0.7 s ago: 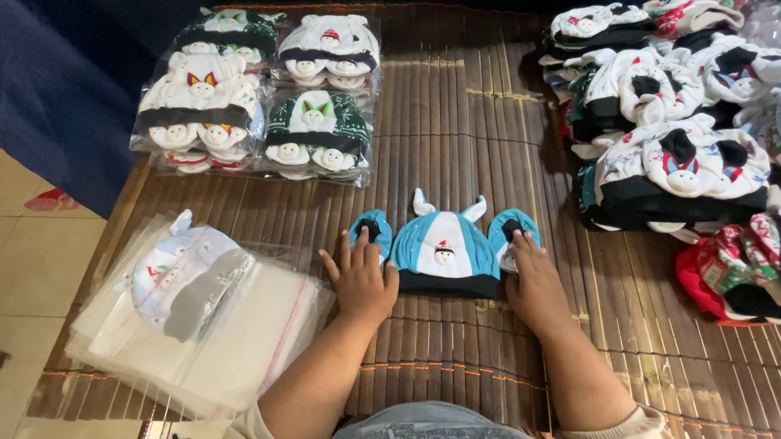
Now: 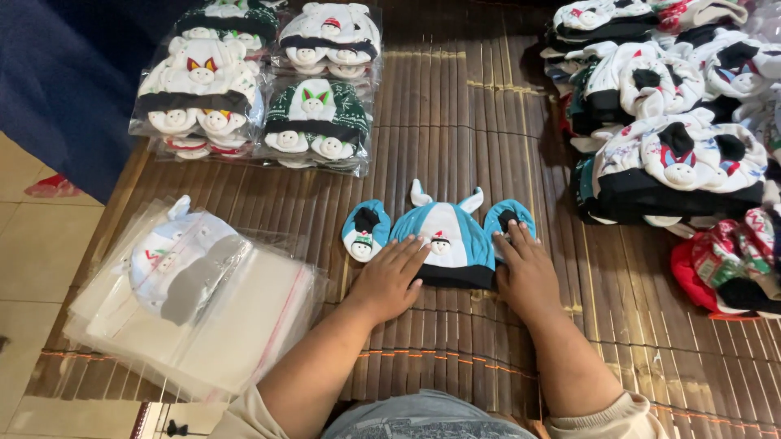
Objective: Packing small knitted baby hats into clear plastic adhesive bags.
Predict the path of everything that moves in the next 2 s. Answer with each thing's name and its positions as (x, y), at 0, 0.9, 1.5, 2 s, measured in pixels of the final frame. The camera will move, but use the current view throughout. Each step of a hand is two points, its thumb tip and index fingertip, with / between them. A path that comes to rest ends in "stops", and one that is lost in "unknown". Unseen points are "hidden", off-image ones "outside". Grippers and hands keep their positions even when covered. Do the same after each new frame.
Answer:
blue baby bootie: (509, 227) (514, 226) (514, 232) (445, 268)
left hand: (421, 281)/(431, 243) (432, 271)/(445, 247) (442, 258)/(445, 250) (428, 253)/(443, 239)
right hand: (504, 266)/(494, 231) (518, 259)/(510, 227) (508, 274)/(514, 237) (442, 304)/(426, 278)

